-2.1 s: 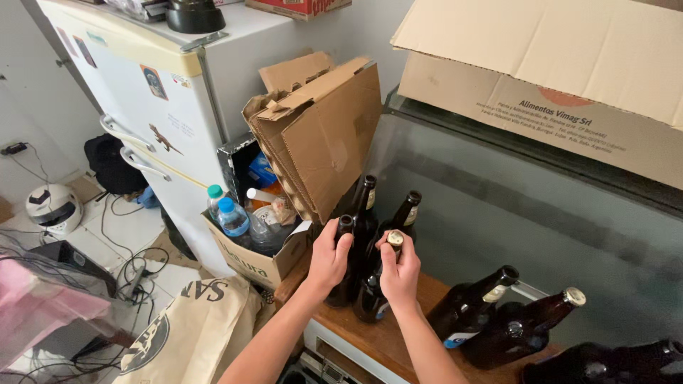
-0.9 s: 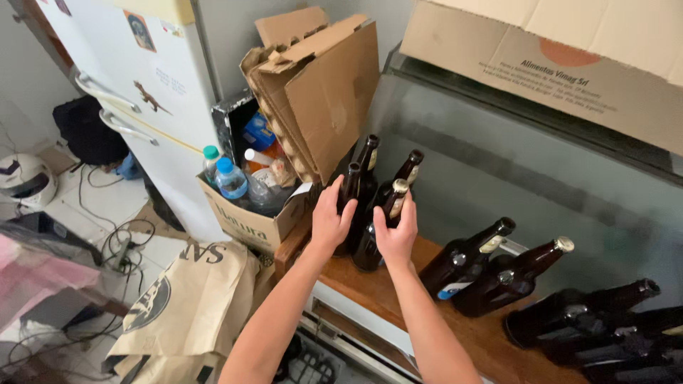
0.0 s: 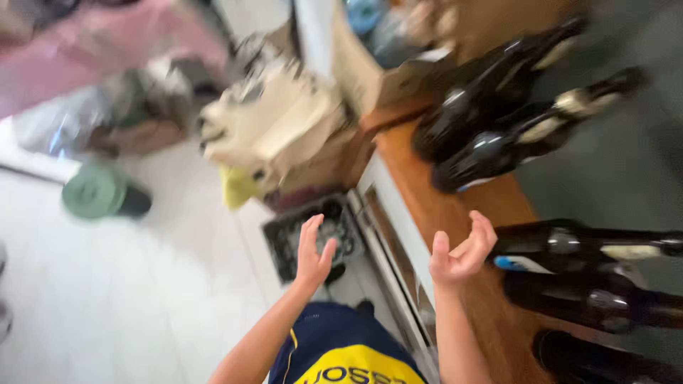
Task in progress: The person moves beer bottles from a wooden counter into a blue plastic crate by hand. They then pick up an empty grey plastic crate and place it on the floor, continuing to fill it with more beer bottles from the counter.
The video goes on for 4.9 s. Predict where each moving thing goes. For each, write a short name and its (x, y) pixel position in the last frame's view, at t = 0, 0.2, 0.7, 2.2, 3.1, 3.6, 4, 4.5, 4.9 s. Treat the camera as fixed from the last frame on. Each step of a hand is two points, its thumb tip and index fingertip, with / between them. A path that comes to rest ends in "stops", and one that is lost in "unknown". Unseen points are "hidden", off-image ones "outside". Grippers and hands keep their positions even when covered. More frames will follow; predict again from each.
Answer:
open brown beer bottle with blue label: hidden (311, 215) (311, 215) (312, 223) outside outside outside outside outside
open brown beer bottle: hidden (329, 208) (329, 208) (336, 215) outside outside outside outside outside
left hand: (333, 237)/(322, 214) (311, 272)/(300, 255) (314, 255)/(304, 250) (324, 232)/(315, 218) outside outside outside outside outside
right hand: (440, 231)/(474, 220) (396, 241)/(398, 242) (337, 237)/(340, 232) (338, 224)/(345, 212) outside outside outside outside outside

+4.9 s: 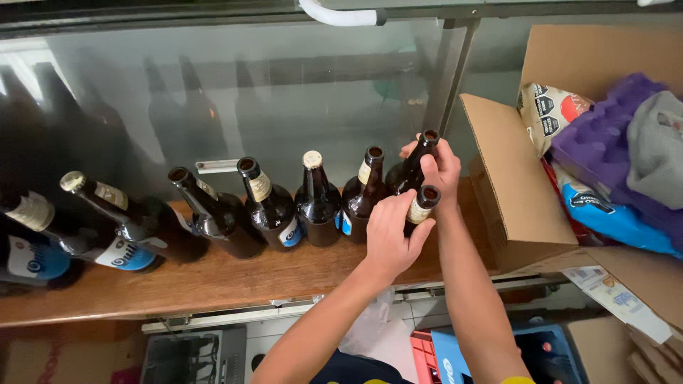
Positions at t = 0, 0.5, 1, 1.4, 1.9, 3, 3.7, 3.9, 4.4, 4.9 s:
open brown beer bottle with blue label: (414, 215) (417, 220) (381, 241) stops
grey plastic crate: (194, 357) (194, 357) (194, 357) (194, 357) outside outside outside outside outside outside
left hand: (434, 223)/(414, 192) (420, 249)/(396, 215) (231, 342)/(223, 333) outside outside outside outside outside outside outside
right hand: (427, 156)/(416, 140) (453, 189)/(451, 172) unknown

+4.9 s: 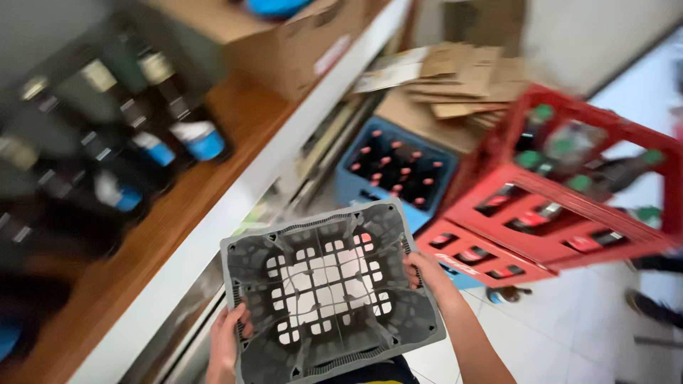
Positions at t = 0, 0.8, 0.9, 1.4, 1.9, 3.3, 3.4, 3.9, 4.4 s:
grey plastic crate: (331, 293) (390, 196) (395, 180) (412, 138) (425, 135) (424, 122) (423, 123) (424, 123) (425, 112)
left hand: (243, 305)/(245, 304) (325, 153)/(322, 158) (330, 139)/(326, 145) (356, 98)/(352, 107) (377, 92)/(374, 100) (378, 83)/(376, 92) (378, 84)/(375, 93) (375, 85)/(370, 84) (379, 74)/(368, 71)
right hand: (403, 262)/(412, 266) (469, 211)/(472, 218) (470, 200)/(467, 203) (478, 165)/(471, 170) (496, 151)/(511, 148) (495, 141)/(510, 122) (495, 141)/(509, 121) (490, 135)/(511, 124) (489, 122)/(502, 110)

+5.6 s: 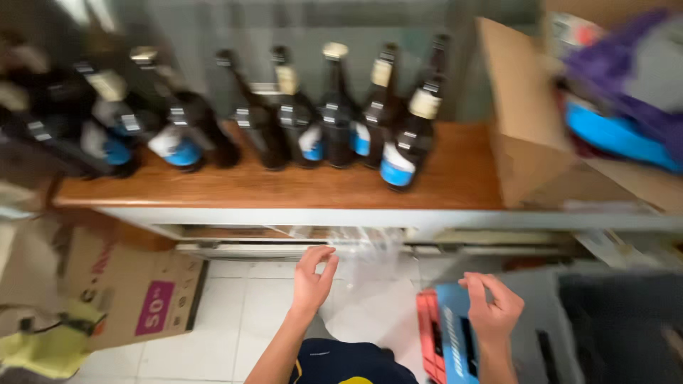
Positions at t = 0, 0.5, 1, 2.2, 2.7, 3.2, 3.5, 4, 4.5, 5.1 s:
open brown beer bottle with blue label: (155, 130) (155, 130) (155, 130) (313, 226) (534, 342) (682, 316) (669, 310) (590, 311) (546, 302) (520, 303)
capped brown beer bottle: (195, 119) (195, 119) (195, 119) (352, 308) outside outside outside (647, 366) (591, 354) (578, 357)
left hand: (333, 258)/(334, 253) (99, 184)/(102, 181) (135, 85)/(120, 62) (321, 224)/(323, 219) (580, 366)/(589, 370) outside outside (641, 333)/(627, 320) (565, 313)/(579, 315) (538, 297)/(539, 308)
right hand: (475, 276)/(465, 282) (243, 179)/(239, 178) (163, 87)/(180, 58) (356, 291)/(371, 292) outside outside outside (630, 348)/(651, 349) (567, 349)/(577, 341) (553, 354)/(559, 338)

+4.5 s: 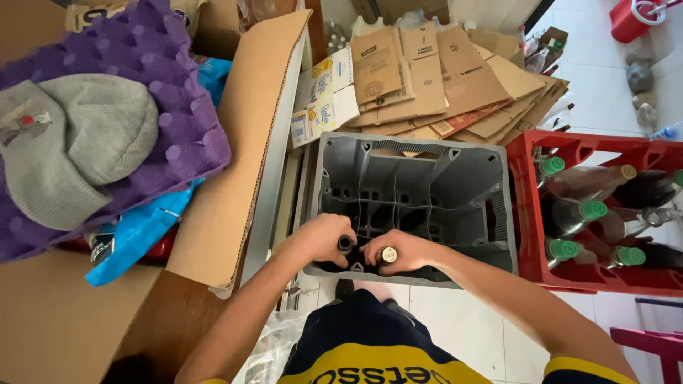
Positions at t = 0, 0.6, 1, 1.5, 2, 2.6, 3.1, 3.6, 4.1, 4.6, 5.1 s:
open brown beer bottle: outside outside outside outside outside outside outside outside (460, 315) (440, 239) (428, 250)
open brown beer bottle with blue label: outside outside outside outside outside outside outside outside (595, 289) (499, 247) (473, 257)
left hand: (348, 264)/(352, 245) (335, 252)/(344, 253) (342, 250)/(350, 249) outside outside outside outside outside (544, 360)/(536, 383) (488, 227)/(478, 234) (470, 261)/(455, 252)
right hand: (379, 272)/(373, 264) (383, 271)/(371, 260) (407, 240)/(386, 216) (362, 304)/(360, 307) outside outside outside outside (656, 329)/outside (512, 240)/(525, 237) (478, 268)/(477, 261)

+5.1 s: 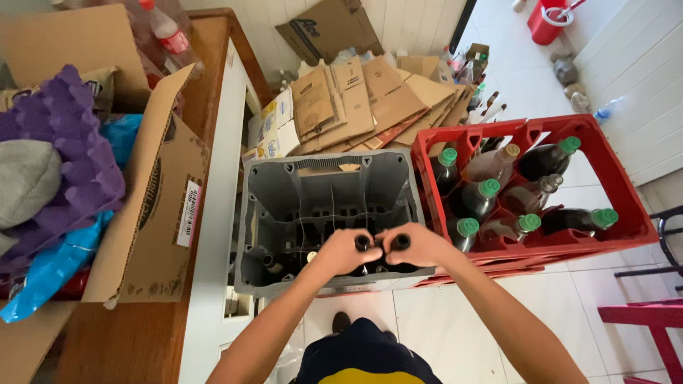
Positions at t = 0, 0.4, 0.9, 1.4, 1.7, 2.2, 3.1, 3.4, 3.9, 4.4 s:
open brown beer bottle with blue label: outside outside outside outside outside outside outside outside (412, 363) (366, 205)
capped dark beer bottle: outside outside outside outside outside outside outside outside outside (234, 231)
left hand: (382, 253)/(373, 248) (369, 277)/(370, 262) (355, 273)/(363, 256) (330, 324)/(327, 309) outside outside outside outside outside (227, 212)/(227, 226)
right hand: (387, 257)/(388, 252) (393, 266)/(388, 250) (405, 260)/(388, 252) (361, 281)/(354, 273) (267, 383)/(265, 381) outside outside outside (415, 378)/(419, 342) (341, 180)/(355, 169)

